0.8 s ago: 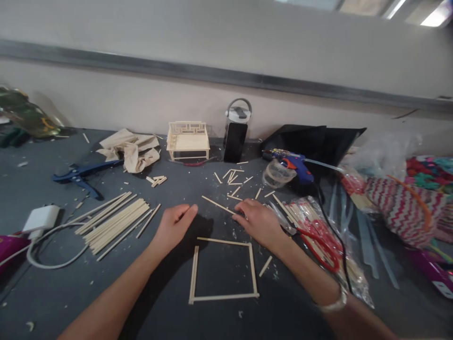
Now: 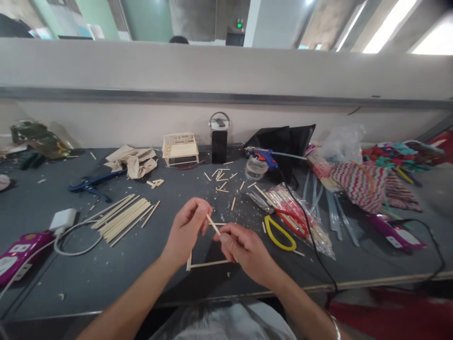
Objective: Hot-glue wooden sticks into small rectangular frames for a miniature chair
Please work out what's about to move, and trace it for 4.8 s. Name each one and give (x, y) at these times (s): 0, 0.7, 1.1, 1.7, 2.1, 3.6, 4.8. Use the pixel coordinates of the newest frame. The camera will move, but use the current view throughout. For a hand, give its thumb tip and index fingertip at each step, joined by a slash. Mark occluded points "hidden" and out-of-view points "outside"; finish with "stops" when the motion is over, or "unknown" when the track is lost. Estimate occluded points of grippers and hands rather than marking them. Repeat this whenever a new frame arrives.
long wooden stick: (214, 227) (259, 231) (238, 212) (236, 212) stops
pair of short wooden sticks: (190, 260) (190, 260) (190, 260) (190, 250) (191, 250) (192, 244) (190, 238)
left hand: (205, 204)/(207, 217) (173, 234)/(170, 239) (210, 224)/(214, 225) (189, 233)/(184, 243) (192, 239)/(188, 246) (194, 249)/(186, 264) (190, 245)/(185, 259)
right hand: (219, 235)/(216, 243) (259, 241)/(260, 245) (240, 219)/(242, 225) (221, 221)/(220, 222) (216, 225)/(215, 227) (198, 233)/(196, 236) (201, 267)/(202, 271)

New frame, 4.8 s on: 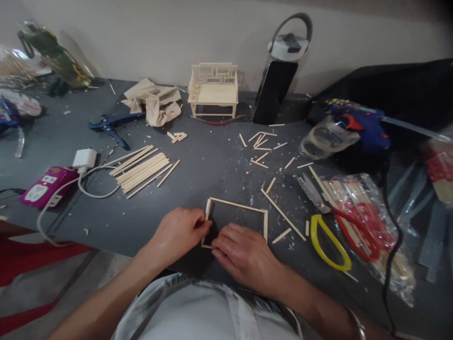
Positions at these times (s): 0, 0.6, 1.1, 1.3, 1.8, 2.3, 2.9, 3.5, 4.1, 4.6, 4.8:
long wooden stick: (283, 214) (283, 214) (283, 214) (283, 214) (283, 214) (283, 214) (269, 197) (250, 205) (229, 194) (236, 202) (236, 202)
pair of short wooden sticks: (207, 217) (231, 189) (220, 190) (217, 194) (147, 191) (143, 193) stops
short wooden stick: (168, 173) (168, 173) (168, 173) (168, 173) (168, 173) (170, 168) (228, 174) (224, 169) (218, 158) (219, 175) (218, 177)
left hand: (205, 221)/(198, 233) (235, 194)/(228, 208) (229, 190)/(227, 203) (224, 190)/(220, 206) (150, 189)/(137, 201) (169, 170)/(166, 177) (230, 172)/(226, 174) (233, 168)/(231, 177) (216, 157)/(220, 160) (222, 170)/(223, 169) (223, 170)/(225, 170)
right hand: (215, 251)/(215, 253) (227, 214)/(231, 219) (237, 204)/(225, 200) (239, 207)/(225, 201) (272, 206)/(264, 208) (272, 207)/(266, 208) (280, 201)/(278, 205) (237, 189)/(238, 192) (236, 194)/(230, 195) (387, 124)/(399, 126) unknown

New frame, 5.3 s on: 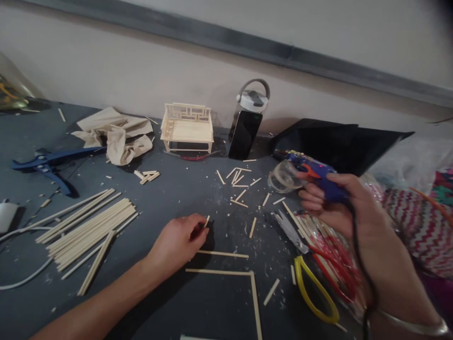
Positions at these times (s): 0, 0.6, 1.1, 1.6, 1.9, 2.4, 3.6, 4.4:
blue hot glue gun: (321, 176) (269, 215) (259, 215) (234, 214) stops
short wooden stick: (205, 225) (196, 225) (195, 219) (193, 217) stops
left hand: (205, 231)/(208, 227) (200, 223)/(197, 212) (196, 225)/(189, 233) (191, 223)/(186, 230) stops
right hand: (323, 175)/(301, 182) (260, 205)/(247, 211) (239, 210)/(243, 200) (217, 211)/(225, 203) (215, 211)/(223, 204) (216, 209)/(222, 207) stops

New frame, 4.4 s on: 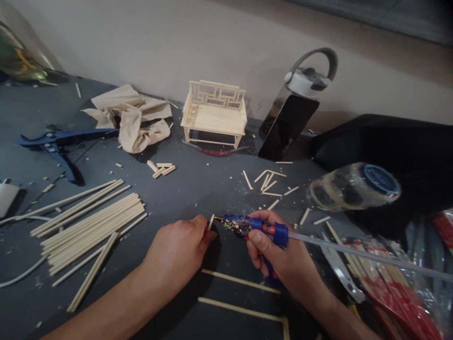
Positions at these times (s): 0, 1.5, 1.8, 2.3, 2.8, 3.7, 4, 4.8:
blue hot glue gun: (265, 230) (267, 227) (267, 226) (267, 227) (276, 229) (353, 257) (337, 271) (315, 279)
short wooden stick: (210, 225) (211, 223) (211, 223) (211, 222) (211, 223) (205, 243) stops
long wooden stick: (100, 250) (100, 250) (100, 250) (100, 250) (100, 250) (100, 250) (100, 250) (184, 244)
left hand: (208, 232)/(201, 239) (209, 232)/(201, 238) (209, 232)/(202, 238) (208, 230)/(201, 237) (207, 230)/(201, 237) (147, 231)/(138, 239) (80, 256)/(78, 264) unknown
right hand: (247, 227)/(250, 222) (254, 222)/(254, 217) (254, 224)/(252, 216) (251, 223)/(254, 220) (263, 228)/(260, 218) (334, 264)/(394, 211) (328, 274)/(377, 236) (334, 283)/(337, 243)

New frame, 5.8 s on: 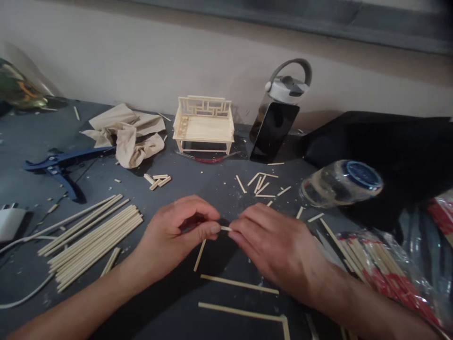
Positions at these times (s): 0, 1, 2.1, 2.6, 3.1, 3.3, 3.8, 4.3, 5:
short wooden stick: (201, 252) (202, 243) (217, 245) hidden hidden hidden hidden hidden hidden
long wooden stick: (225, 229) (229, 223) (266, 272) hidden hidden hidden hidden hidden hidden
left hand: (214, 223)/(216, 223) (209, 228)/(203, 235) (209, 247)/(212, 255) outside unknown
right hand: (236, 232)/(235, 238) (242, 227)/(243, 239) (277, 268)/(267, 274) outside unknown

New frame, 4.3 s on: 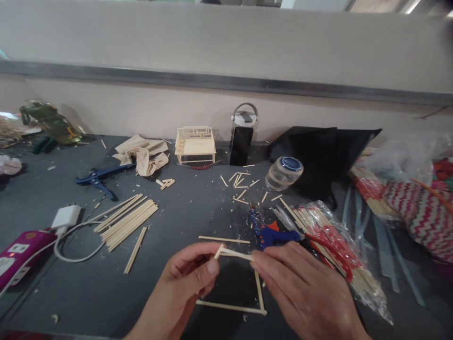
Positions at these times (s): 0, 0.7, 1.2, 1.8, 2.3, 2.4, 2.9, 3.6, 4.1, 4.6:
short wooden stick: (218, 253) (218, 256) (216, 259) (216, 260) (216, 260) (216, 260) (215, 260) (215, 260) (210, 268) (203, 279)
right hand: (270, 262)/(251, 260) (269, 262)/(253, 260) (267, 267)/(250, 262) (267, 266)/(251, 264) (266, 266)/(250, 264) (265, 266)/(251, 264) (266, 267)/(250, 264) (264, 265)/(249, 265) (261, 264)/(247, 268) (258, 265)/(245, 268)

